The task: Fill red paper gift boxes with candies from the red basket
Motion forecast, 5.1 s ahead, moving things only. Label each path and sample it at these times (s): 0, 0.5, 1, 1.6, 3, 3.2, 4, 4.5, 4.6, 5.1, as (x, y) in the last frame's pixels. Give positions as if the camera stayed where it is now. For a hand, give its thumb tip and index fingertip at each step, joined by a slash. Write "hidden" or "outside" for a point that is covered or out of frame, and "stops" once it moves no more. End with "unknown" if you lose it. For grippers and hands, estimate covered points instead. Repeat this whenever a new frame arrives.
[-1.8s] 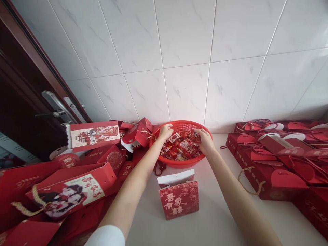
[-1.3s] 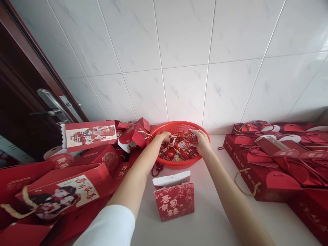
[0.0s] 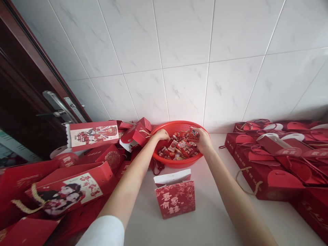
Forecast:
handful of red wrapped candies: (194, 134) (195, 133) (198, 133) (199, 132) (198, 131) (196, 131) (192, 151) (189, 159) stops
left hand: (169, 142)/(169, 139) (189, 132)/(193, 124) (190, 126)/(194, 128) (183, 149)/(185, 145) (183, 141)/(186, 133) (187, 131)/(187, 126) (177, 175)/(176, 167) (179, 175)/(180, 174) (179, 176)/(181, 174) (169, 176)/(175, 177)
right hand: (192, 128)/(193, 129) (193, 127)/(195, 128) (198, 126)/(200, 127) (200, 125)/(201, 127) (198, 127)/(201, 128) (197, 125)/(200, 126) (184, 153)/(185, 139) (181, 161)/(180, 150) (181, 161)/(180, 151) (182, 165)/(181, 154)

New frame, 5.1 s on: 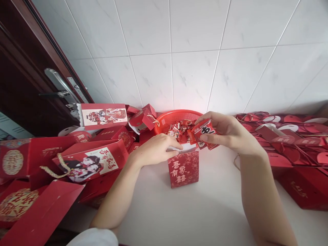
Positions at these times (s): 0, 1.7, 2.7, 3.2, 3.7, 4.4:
red floral gift box with gold characters: (183, 167) (187, 162) (194, 158) stops
handful of red wrapped candies: (205, 132) (196, 133) (230, 162) stops
left hand: (180, 152)/(184, 154) (186, 159)/(192, 143) (191, 147)/(194, 138) (191, 149)/(195, 138) stops
right hand: (199, 137)/(197, 129) (194, 139)/(187, 135) (226, 160)/(222, 156) (226, 162)/(222, 159) stops

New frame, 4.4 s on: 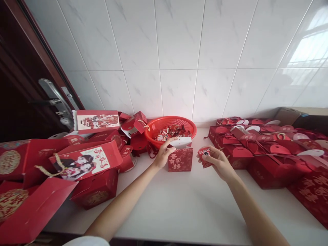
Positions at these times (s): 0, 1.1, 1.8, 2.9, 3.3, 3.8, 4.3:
handful of red wrapped candies: (204, 156) (206, 147) hidden hidden hidden hidden hidden
left hand: (175, 148)/(179, 138) (175, 151)/(179, 139) (175, 149)/(179, 140) (175, 142)/(177, 142) stops
right hand: (201, 155)/(200, 154) (208, 144)/(205, 140) (185, 131)/(182, 132) (186, 142)/(182, 144) (184, 142)/(183, 148) (184, 145)/(184, 149) (185, 145)/(187, 150)

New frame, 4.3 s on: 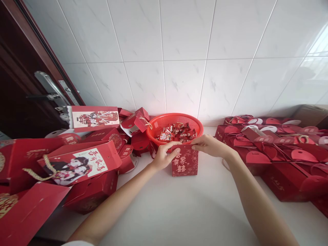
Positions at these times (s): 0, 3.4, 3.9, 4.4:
left hand: (180, 149)/(182, 145) (168, 166)/(170, 167) (119, 146)/(112, 144) unknown

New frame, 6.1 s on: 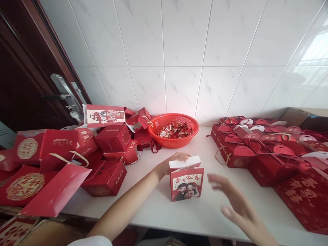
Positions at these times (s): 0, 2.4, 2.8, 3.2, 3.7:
red gift box with cartoon couple: (187, 182) (183, 184) (175, 166) (171, 166) (171, 166)
left hand: (190, 159)/(193, 163) (186, 157)/(191, 164) (178, 140)/(180, 142) (175, 139)/(175, 138) (179, 142)/(184, 134)
right hand: (214, 209)/(210, 183) (210, 192)/(205, 172) (179, 163)/(180, 158) (188, 130)/(184, 128) (182, 121)/(182, 122)

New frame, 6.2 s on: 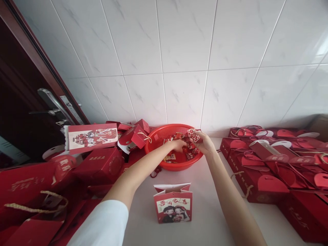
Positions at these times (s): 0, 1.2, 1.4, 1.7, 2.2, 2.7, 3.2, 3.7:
left hand: (183, 153)/(188, 151) (182, 139)/(185, 140) (184, 146)/(188, 141) (183, 149)/(188, 149) (175, 138)/(180, 137) (166, 152)/(168, 152) (166, 157)/(166, 149) (171, 150)/(175, 145)

